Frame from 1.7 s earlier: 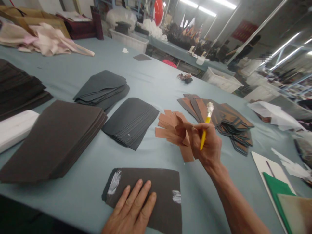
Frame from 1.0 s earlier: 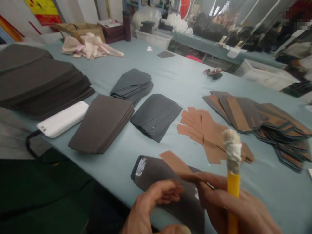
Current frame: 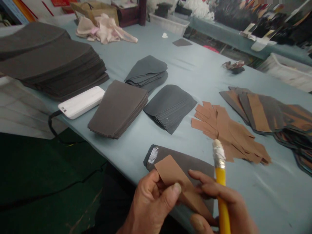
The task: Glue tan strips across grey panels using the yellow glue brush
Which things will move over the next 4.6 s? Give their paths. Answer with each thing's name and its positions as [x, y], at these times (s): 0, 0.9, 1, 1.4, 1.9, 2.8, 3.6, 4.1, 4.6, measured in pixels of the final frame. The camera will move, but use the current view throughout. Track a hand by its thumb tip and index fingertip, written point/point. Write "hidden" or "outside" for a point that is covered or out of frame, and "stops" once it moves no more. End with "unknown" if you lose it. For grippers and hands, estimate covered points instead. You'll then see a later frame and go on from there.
yellow glue brush: [221, 182] [187, 162] [183, 161] [181, 156] [180, 155] [177, 154] [178, 153] [215, 168] [227, 173]
tan strip: [181, 184] [166, 167] [165, 167] [164, 163] [163, 163] [162, 161] [168, 163] [180, 167] [185, 170]
left hand: [183, 185]/[184, 171] [163, 197]/[169, 184] [162, 197]/[167, 184] [160, 195]/[166, 185] [159, 193]/[166, 186] [155, 183]/[163, 180] [154, 157]/[159, 152] stops
right hand: [192, 205]/[200, 191] [171, 161]/[174, 165] [170, 161]/[172, 165] [169, 159]/[169, 160] [168, 158]/[171, 159] [167, 158]/[168, 160] [166, 158]/[168, 159] [201, 170]/[205, 174] [212, 174]/[216, 178]

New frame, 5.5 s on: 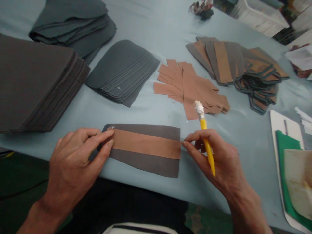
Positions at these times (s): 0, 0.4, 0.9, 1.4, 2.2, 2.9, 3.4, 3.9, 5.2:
yellow glue brush: [206, 137] [178, 135] [187, 149] [192, 166] [186, 165] [188, 162] [188, 152] [189, 141] [184, 153]
tan strip: [146, 144] [140, 144] [143, 145] [144, 147] [146, 146] [148, 147] [142, 147] [146, 147] [145, 155]
left hand: [108, 141]/[112, 133] [106, 141]/[113, 133] [105, 141]/[112, 133] [107, 141]/[112, 133] [106, 142]/[111, 136] [85, 140]/[93, 133] [89, 156]/[97, 149] [108, 188]/[114, 191] [104, 190]/[113, 180]
right hand: [187, 143]/[189, 143] [169, 142]/[165, 148] [173, 154]/[170, 161] [179, 168]/[176, 172] [170, 166]/[170, 167] [166, 167]/[170, 164] unknown

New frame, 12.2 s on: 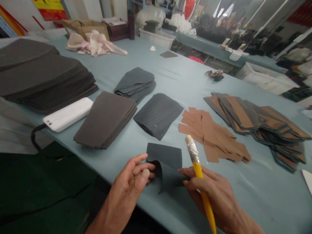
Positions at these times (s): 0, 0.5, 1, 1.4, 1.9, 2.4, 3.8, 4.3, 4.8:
yellow glue brush: [201, 183] [229, 210] [202, 182] [215, 213] [219, 213] [233, 210] [200, 200] [183, 195] [178, 191]
dark teal panel: [166, 166] [182, 188] [166, 176] [175, 183] [174, 186] [177, 189] [172, 186] stops
left hand: [147, 168]/[145, 158] [180, 200]/[176, 180] [147, 175]/[143, 159] [144, 160]/[145, 146] [141, 163]/[143, 153] [149, 176]/[150, 168] [160, 195]/[164, 181] [161, 197]/[166, 178] [162, 194]/[167, 176]
right hand: [189, 181]/[189, 191] [208, 210]/[211, 217] [193, 185]/[191, 189] [201, 212]/[198, 213] [202, 217]/[201, 211] [216, 209]/[211, 197] [193, 193]/[186, 188] [170, 183]/[166, 185] [163, 181]/[162, 183]

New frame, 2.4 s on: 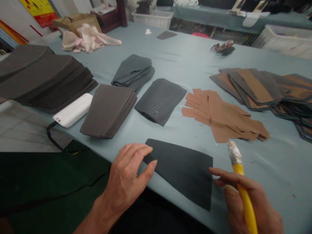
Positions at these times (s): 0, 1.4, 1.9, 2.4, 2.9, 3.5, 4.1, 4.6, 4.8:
yellow glue brush: [242, 185] [205, 177] [185, 172] [180, 169] [180, 168] stops
left hand: [152, 159]/[153, 152] [166, 176]/[169, 164] [167, 178]/[170, 160] [168, 175]/[171, 158] [168, 172]/[170, 160] stops
right hand: [222, 184]/[218, 175] [197, 171]/[190, 167] [171, 162]/[168, 165] [165, 162]/[165, 164] [165, 162]/[165, 162] stops

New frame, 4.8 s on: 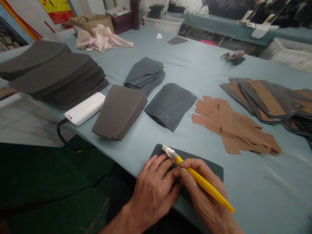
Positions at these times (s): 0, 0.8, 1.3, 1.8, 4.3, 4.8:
yellow glue brush: [196, 177] [194, 174] [194, 173] [194, 173] hidden [259, 144]

